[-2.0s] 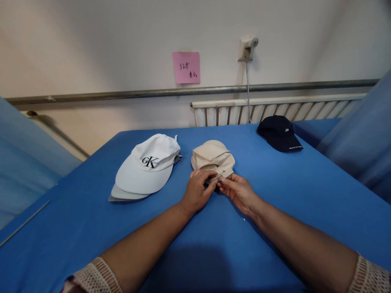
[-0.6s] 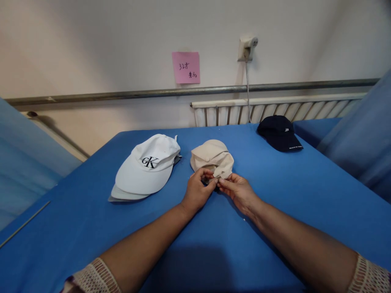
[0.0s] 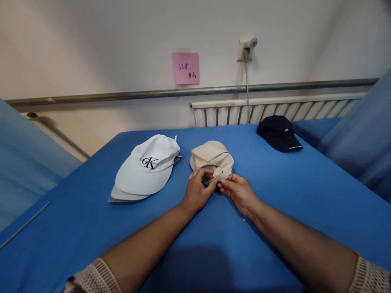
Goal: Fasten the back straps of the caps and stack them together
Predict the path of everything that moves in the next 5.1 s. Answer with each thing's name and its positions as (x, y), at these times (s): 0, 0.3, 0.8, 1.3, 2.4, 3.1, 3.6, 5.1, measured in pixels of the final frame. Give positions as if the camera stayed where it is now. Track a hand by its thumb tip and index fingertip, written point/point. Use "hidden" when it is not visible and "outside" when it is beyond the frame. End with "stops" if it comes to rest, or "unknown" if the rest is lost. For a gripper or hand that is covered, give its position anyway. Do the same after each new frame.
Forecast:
left hand: (216, 180)/(213, 176) (219, 186)/(220, 176) (217, 183)/(216, 176) (221, 187)/(221, 181) (219, 184)/(217, 180) (220, 184)/(219, 179) (219, 180)/(218, 174) (217, 185)/(213, 189)
right hand: (220, 179)/(222, 180) (221, 179)/(224, 183) (225, 175)/(225, 175) (225, 177)/(229, 177) (223, 178)/(227, 180) (226, 174)/(230, 179) (220, 180)/(225, 181) (219, 183)/(225, 184)

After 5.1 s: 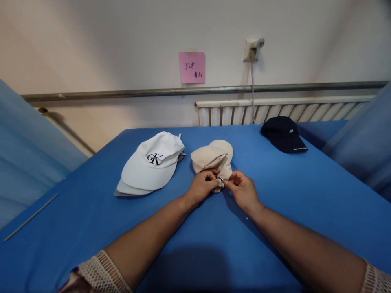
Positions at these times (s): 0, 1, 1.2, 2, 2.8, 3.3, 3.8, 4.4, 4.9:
left hand: (220, 183)/(216, 186) (221, 182)/(221, 177) (221, 183)/(222, 179) (222, 181)/(222, 179) (223, 180)/(221, 177) (222, 179)/(220, 176) (221, 182)/(222, 173) stops

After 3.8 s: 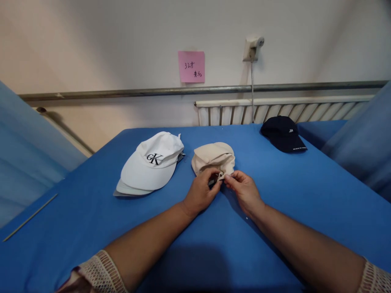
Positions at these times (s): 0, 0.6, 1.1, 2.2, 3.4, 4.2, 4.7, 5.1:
right hand: (226, 176)/(228, 180) (223, 178)/(226, 180) (224, 178)/(226, 179) (225, 178)/(221, 177) (222, 183)/(222, 180) (231, 177)/(229, 173) (227, 177)/(222, 174) (225, 182)/(222, 180)

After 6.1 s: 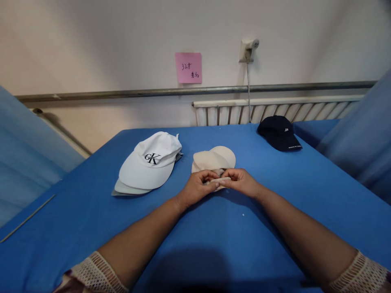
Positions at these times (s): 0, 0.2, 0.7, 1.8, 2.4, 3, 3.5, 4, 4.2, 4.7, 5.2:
left hand: (221, 185)/(219, 182) (218, 185)/(219, 181) (214, 186)/(218, 182) (208, 182)/(213, 180) (216, 188)/(220, 179) (217, 183)/(219, 178) (217, 183)/(218, 176) (215, 181)/(218, 174) (216, 181)/(220, 172) (216, 181)/(218, 174) (214, 177)/(219, 177)
right hand: (221, 183)/(224, 183) (223, 189)/(225, 185) (225, 185)/(226, 182) (223, 186)/(222, 177) (220, 187)/(219, 180) (221, 183)/(220, 182) (222, 183)/(219, 175) (223, 183)/(219, 178) (224, 182)/(218, 175) (223, 181)/(219, 173) (222, 184)/(218, 178)

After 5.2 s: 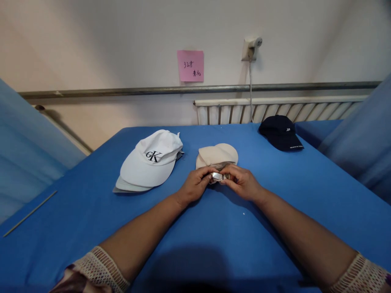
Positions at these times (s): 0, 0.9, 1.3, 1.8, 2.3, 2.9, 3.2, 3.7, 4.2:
left hand: (215, 176)/(220, 175) (216, 181)/(220, 175) (217, 183)/(220, 176) (219, 188)/(223, 181) (221, 196)/(224, 193) (210, 174)/(215, 167) (207, 171)/(212, 167) (198, 167)/(200, 156) (209, 180)/(206, 173)
right hand: (222, 182)/(219, 176) (223, 182)/(224, 177) (223, 185)/(223, 176) (222, 187)/(225, 180) (223, 189)/(228, 188) (215, 203)/(218, 193) (217, 199)/(218, 195) (218, 196)/(219, 194) (221, 188)/(223, 189)

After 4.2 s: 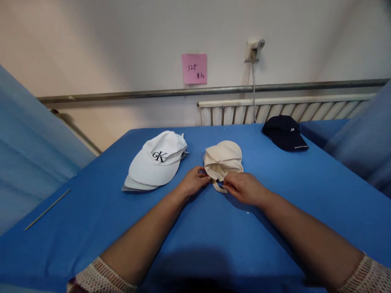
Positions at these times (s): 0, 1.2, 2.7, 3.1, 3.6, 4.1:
left hand: (213, 179)/(210, 172) (218, 177)/(219, 169) (206, 165)/(204, 166) (206, 167)/(208, 164) (205, 165)/(208, 161) (208, 170)/(214, 159)
right hand: (225, 187)/(227, 188) (232, 165)/(236, 162) (223, 182)/(225, 173) (233, 172)/(231, 173) (239, 172)/(238, 172) (227, 183)/(226, 175)

